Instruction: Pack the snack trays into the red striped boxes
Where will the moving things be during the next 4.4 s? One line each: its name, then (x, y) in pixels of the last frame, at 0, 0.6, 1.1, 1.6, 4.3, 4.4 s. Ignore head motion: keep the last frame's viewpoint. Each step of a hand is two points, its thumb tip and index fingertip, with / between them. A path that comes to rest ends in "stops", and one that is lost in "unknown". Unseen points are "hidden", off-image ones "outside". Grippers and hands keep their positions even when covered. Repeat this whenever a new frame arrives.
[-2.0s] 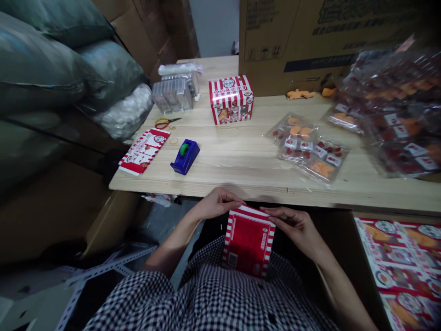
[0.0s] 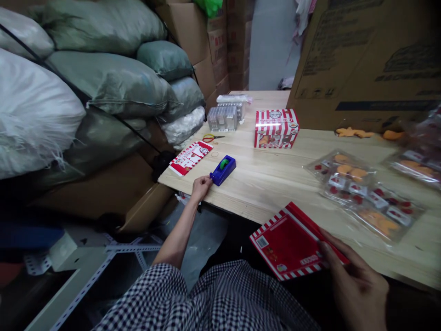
red striped snack box: (293, 242) (302, 209) (303, 206) (327, 220) hidden hidden
red striped snack box: (191, 157) (191, 157) (191, 157) (191, 157) (219, 162) (258, 202)
left hand: (214, 180)/(211, 185) (301, 206)/(289, 178) (303, 206)/(286, 185) (307, 220)/(313, 211) (199, 172)/(198, 164) (228, 196)/(228, 186)
right hand: (325, 250)/(326, 236) (311, 224)/(304, 210) (313, 222)/(309, 203) (375, 254)/(387, 233) (326, 241)/(328, 227) (312, 233)/(313, 216)

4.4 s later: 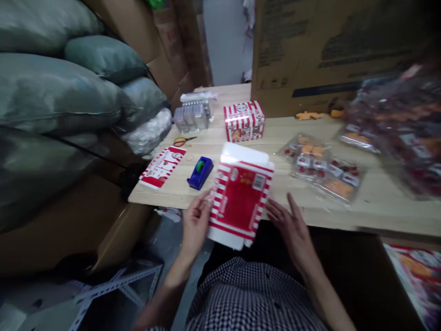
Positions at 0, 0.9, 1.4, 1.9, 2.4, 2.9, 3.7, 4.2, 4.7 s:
red striped snack box: (240, 198) (288, 230) (273, 248) (269, 251) (271, 254) (269, 256) (272, 251) (274, 259) (277, 258)
left hand: (208, 200)/(207, 189) (276, 227)/(276, 219) (262, 215)/(261, 201) (253, 216)/(250, 204) (255, 218)/(255, 216) (257, 217)/(257, 216) (262, 209)/(261, 206) (265, 216)/(266, 213) (267, 219)/(271, 216)
right hand: (292, 215)/(290, 199) (306, 219)/(298, 207) (289, 236)/(280, 224) (286, 233)/(282, 219) (293, 228)/(284, 216) (290, 224)/(284, 219) (289, 215)/(283, 207) (290, 219)/(283, 214) (292, 226)/(284, 219)

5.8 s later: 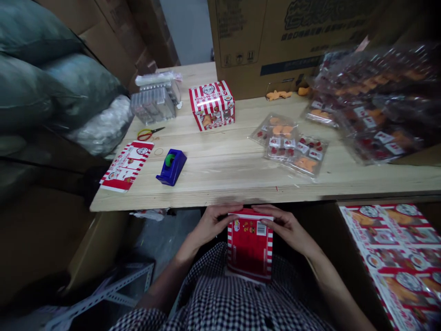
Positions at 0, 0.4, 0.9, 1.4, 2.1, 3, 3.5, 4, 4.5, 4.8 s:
red striped snack box: (249, 245) (252, 224) (243, 233) (237, 215) (240, 185) (246, 212) (236, 193) (228, 176) (223, 183) (223, 183)
clear wrapped snack tray: (281, 143) (281, 143) (281, 143) (281, 143) (281, 143) (281, 143) (281, 143) (281, 143) (293, 139) (233, 174)
left hand: (237, 218)/(243, 207) (178, 179)/(169, 171) (163, 171)/(163, 176) (159, 185)/(159, 190) (240, 183)/(224, 162) (244, 185)/(239, 175) (231, 180)/(235, 175) (219, 162)/(216, 155) (254, 174)/(255, 165) (224, 184)/(210, 164)
right hand: (262, 218)/(253, 209) (271, 199)/(267, 193) (267, 207)/(264, 197) (274, 196)/(275, 185) (261, 199)/(254, 188) (273, 192)/(259, 177) (263, 174)/(259, 170) (291, 147)/(302, 138) (293, 162)/(295, 154) (249, 197)/(243, 189)

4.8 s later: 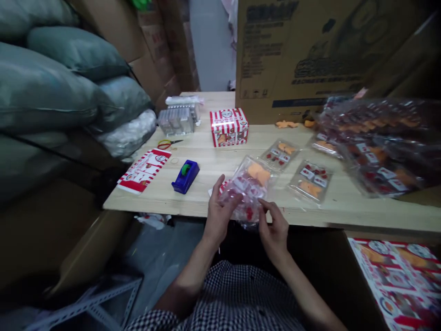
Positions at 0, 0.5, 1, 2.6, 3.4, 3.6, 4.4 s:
red striped snack box: (234, 202) (235, 193) (240, 202) (245, 210) stops
clear wrapped snack tray: (248, 188) (178, 205) (192, 224) hidden (198, 217) (199, 216) (212, 210)
left hand: (241, 196)/(228, 178) (164, 208)/(163, 202) (181, 213)/(182, 212) unknown
right hand: (261, 212)/(256, 203) (243, 211)/(224, 180) (240, 223)/(222, 190) (237, 228)/(224, 199) (235, 226)/(227, 197) (236, 226)/(227, 197) (239, 226)/(227, 195)

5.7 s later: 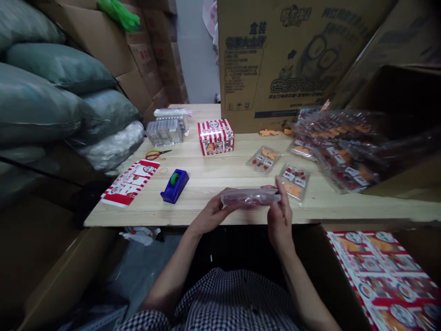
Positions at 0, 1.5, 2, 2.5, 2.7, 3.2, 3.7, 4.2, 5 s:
red striped snack box: (249, 198) (243, 254) (245, 261) stops
clear wrapped snack tray: (249, 197) (245, 230) hidden hidden hidden hidden hidden hidden hidden
left hand: (240, 205)/(242, 197) (236, 225)/(238, 227) (239, 233)/(239, 225) (233, 228)/(239, 221) (233, 228)/(239, 221) (232, 230)/(238, 226) (238, 228)/(243, 225) (238, 225)/(243, 225) (233, 236)/(242, 226)

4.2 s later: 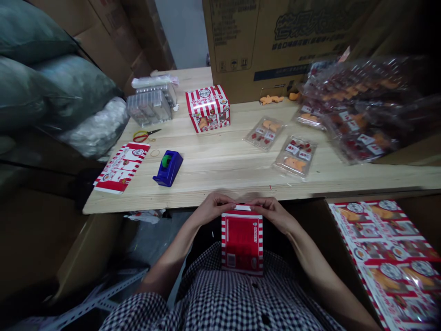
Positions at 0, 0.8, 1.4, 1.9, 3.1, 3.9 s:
red striped snack box: (242, 241) (241, 242) (241, 244) (240, 242) (245, 227) (236, 231)
left hand: (236, 206)/(241, 206) (230, 218)/(239, 207) (227, 211)/(232, 209) (225, 215)/(231, 210) (157, 181)/(160, 183) (232, 211)/(219, 193)
right hand: (250, 207)/(246, 206) (253, 214)/(243, 209) (253, 216)/(243, 210) (244, 216)/(237, 209) (257, 204)/(252, 196) (241, 219)/(238, 216)

